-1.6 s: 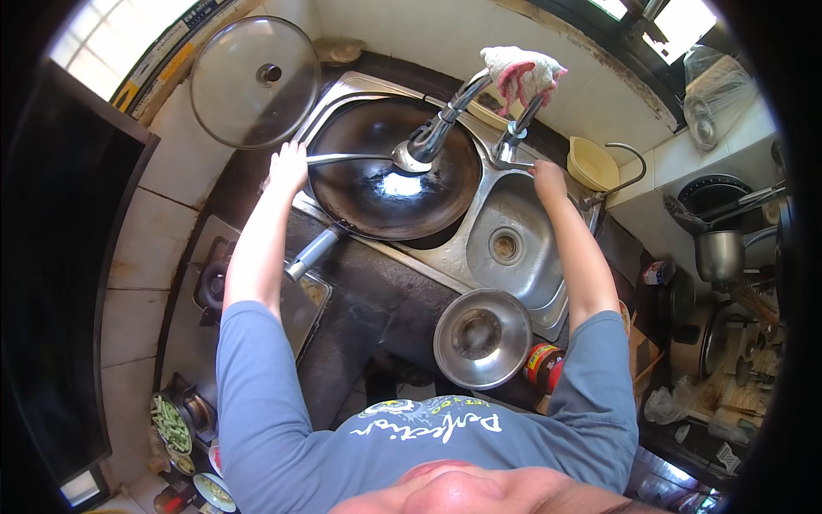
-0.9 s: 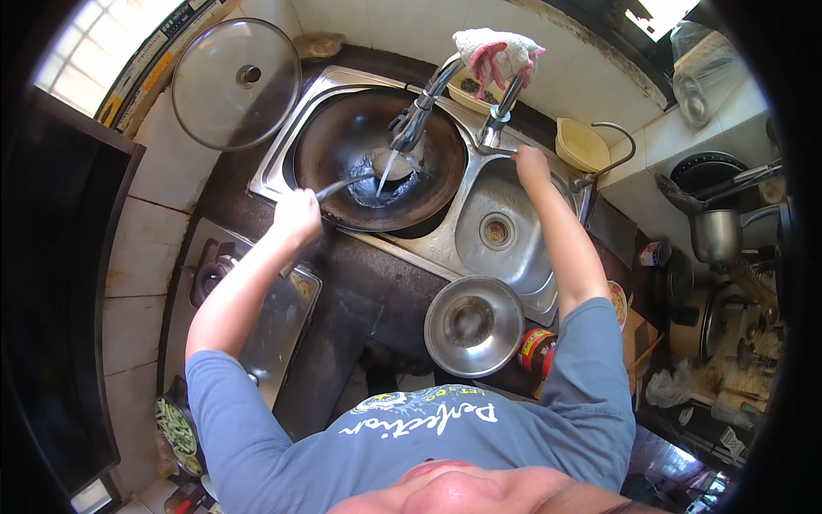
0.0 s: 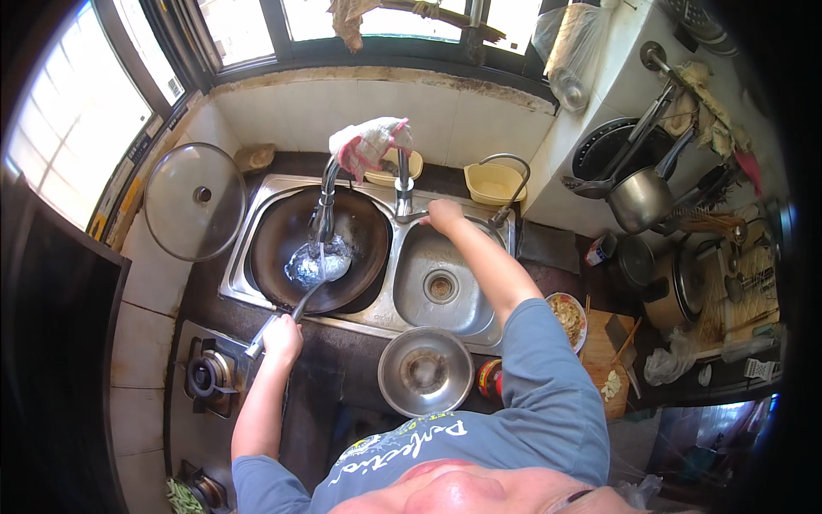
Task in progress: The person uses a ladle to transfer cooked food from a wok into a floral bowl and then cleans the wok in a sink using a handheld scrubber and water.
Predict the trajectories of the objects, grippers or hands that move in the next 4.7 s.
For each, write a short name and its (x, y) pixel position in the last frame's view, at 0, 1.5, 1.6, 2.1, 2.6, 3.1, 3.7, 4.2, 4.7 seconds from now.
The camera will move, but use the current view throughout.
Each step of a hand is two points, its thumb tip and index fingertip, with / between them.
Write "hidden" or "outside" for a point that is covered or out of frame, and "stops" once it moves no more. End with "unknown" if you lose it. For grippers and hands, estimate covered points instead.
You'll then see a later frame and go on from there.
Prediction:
long steel ladle: (316, 287) (316, 289) (314, 291) (307, 300) (310, 275) (317, 290) (305, 291) (297, 298) (297, 297)
dark scrubber brush with handle: hidden (408, 184) (404, 239) (352, 267) (352, 247) (360, 241) (343, 254) (345, 251) (352, 241)
left hand: (300, 327)/(288, 326) (298, 341)/(292, 332) (297, 345)/(290, 336) (290, 357)/(285, 350) (296, 322)/(292, 315) (298, 349)/(291, 340) (294, 354)/(283, 343) (287, 361)/(276, 347) (294, 349)/(308, 356)
right hand: (423, 215)/(436, 214) (418, 186)/(412, 175) (411, 250)/(402, 242) (369, 281)/(360, 277) (366, 261)/(364, 252) (370, 251)/(369, 247) (368, 268)/(364, 259) (368, 267)/(360, 254) (370, 254)/(366, 242)

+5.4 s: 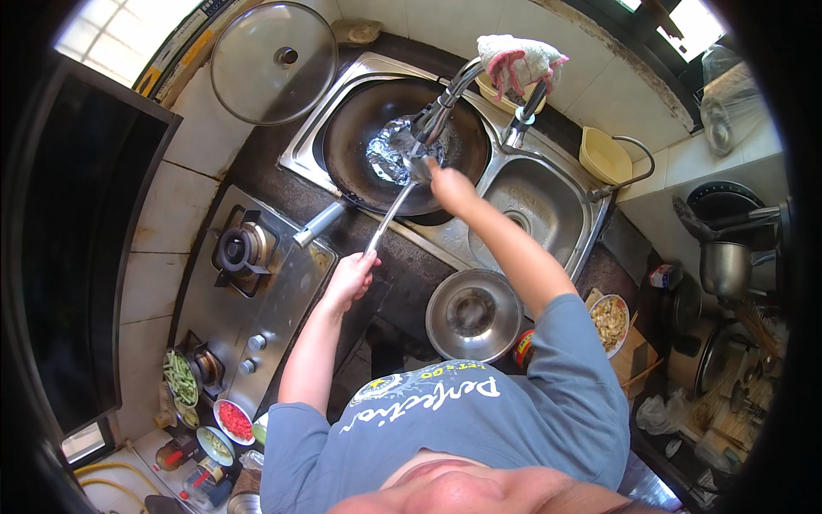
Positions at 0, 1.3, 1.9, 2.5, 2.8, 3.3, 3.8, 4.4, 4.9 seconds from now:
long steel ladle: (399, 200) (389, 196) (388, 198) (376, 195) (386, 192) (394, 190) (379, 200) (394, 197) (387, 201)
dark scrubber brush with handle: (423, 164) (441, 156) (430, 151) (450, 160) (441, 157) (458, 152) (425, 160) (444, 153) (458, 146)
left hand: (375, 253)/(379, 266) (362, 258)/(375, 269) (364, 255)/(375, 264) (362, 251)/(375, 256) (367, 247)/(380, 253) (376, 240)/(389, 248) (352, 267)/(368, 270) (362, 254)/(373, 263) (352, 258)/(345, 235)
right hand: (439, 175)/(439, 166) (457, 175)/(456, 161) (449, 173)/(446, 156) (459, 182)/(458, 166) (452, 183)/(453, 166) (467, 181)/(469, 163) (445, 185)/(441, 164) (456, 180)/(455, 168) (473, 171)/(472, 157)

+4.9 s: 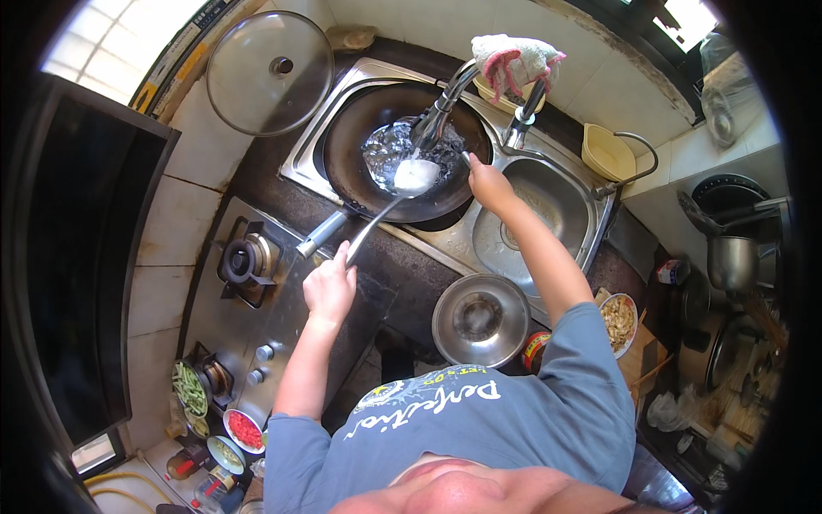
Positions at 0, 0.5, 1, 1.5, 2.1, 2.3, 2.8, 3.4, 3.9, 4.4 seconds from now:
long steel ladle: (387, 209) (374, 211) (370, 208) (365, 217) (378, 213) (365, 228) (240, 333) (237, 338) (229, 336) (229, 336)
dark scrubber brush with handle: (456, 149) (459, 153) (448, 152) (466, 160) (462, 161) (456, 165) (459, 169) (451, 178) (452, 186) (444, 164)
left hand: (354, 268)/(347, 246) (330, 274)/(333, 247) (328, 271)/(331, 243) (335, 284)/(350, 281) (348, 286)/(363, 285) (352, 286)/(370, 288) (276, 389)/(293, 378) (256, 360)/(272, 359) (284, 268)/(270, 257) (344, 227)/(348, 238)
right hand: (472, 174)/(471, 160) (471, 176)/(473, 168) (464, 172)/(461, 162) (483, 186)/(481, 165) (478, 180)/(475, 169) (476, 189)/(470, 175) (480, 190)/(479, 175) (475, 200)/(470, 183) (469, 205)/(468, 190) (450, 179)/(449, 180)

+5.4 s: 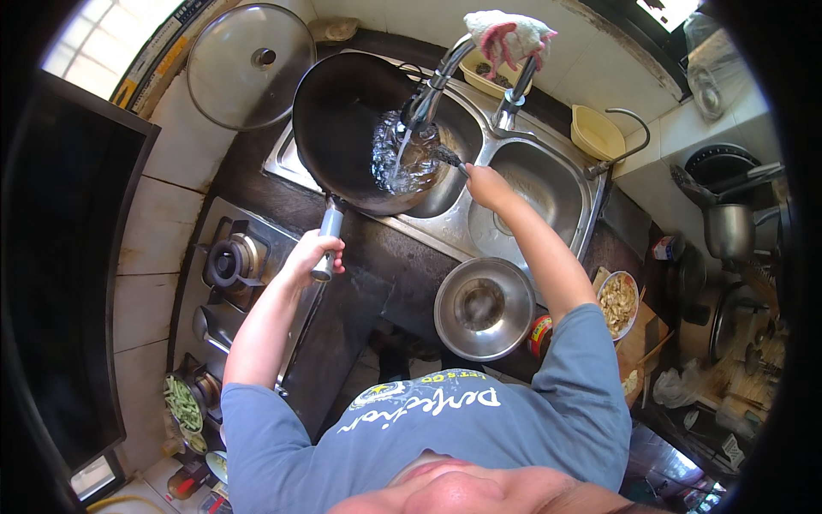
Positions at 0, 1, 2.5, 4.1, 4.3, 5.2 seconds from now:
black wok with grey handle: (366, 135) (399, 179) (392, 178) (404, 175) (390, 176) (401, 175)
dark scrubber brush with handle: (450, 158) (436, 163) (422, 187) (425, 165) (355, 193) (431, 163)
left hand: (342, 243)/(340, 244) (360, 278)/(373, 282) (392, 305)/(400, 299) (402, 308)/(408, 301) (410, 307)/(413, 302) (414, 304)/(418, 298)
right hand: (470, 178)/(467, 172) (459, 173)/(459, 172) (446, 203)/(451, 205) (438, 173)/(440, 172) (394, 197)/(398, 194) (453, 178)/(450, 177)

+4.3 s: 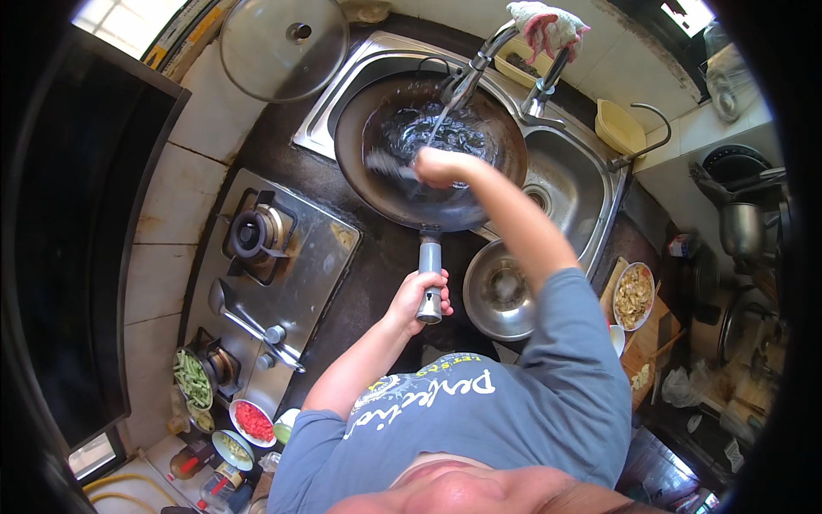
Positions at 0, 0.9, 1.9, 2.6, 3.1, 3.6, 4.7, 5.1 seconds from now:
black wok with grey handle: (430, 152) (443, 151) (440, 149) (435, 149) (437, 150) (435, 150) (397, 85) (457, 150)
dark scrubber brush with handle: (392, 167) (467, 144) (409, 124) (483, 167) (501, 163) (484, 172) (508, 128) (513, 108)
left hand: (445, 281)/(448, 277) (450, 278)/(453, 273) (456, 279)/(457, 274) (454, 277)/(455, 271) (455, 274)/(454, 273) (448, 263)/(454, 266) (412, 246)/(406, 237) (424, 264)/(440, 261)
right hand: (430, 174)/(434, 172) (488, 161)/(485, 160) (439, 148)/(435, 150) (491, 175)/(495, 178) (518, 174)/(520, 173) (496, 183)/(494, 183) (542, 140)/(528, 130) (545, 126)/(532, 114)

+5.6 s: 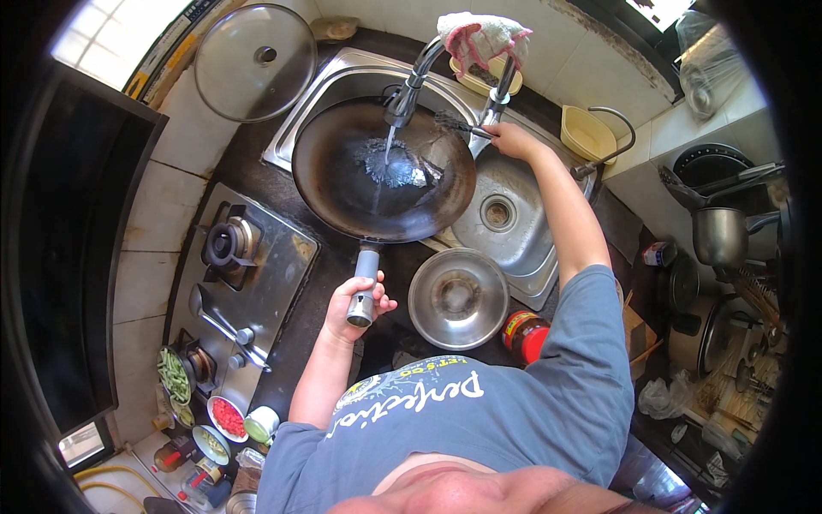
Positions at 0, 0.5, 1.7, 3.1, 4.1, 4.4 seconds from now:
dark scrubber brush with handle: (461, 126) (396, 185) (377, 149) (428, 185) (463, 152) (447, 177)
left hand: (367, 280)/(381, 275) (376, 287)/(391, 279) (388, 288)/(396, 283) stops
right hand: (493, 141)/(481, 130) (424, 188)/(425, 191) (396, 171)/(394, 172) (445, 194)/(446, 193) (484, 176)/(486, 175) (476, 185)/(474, 185)

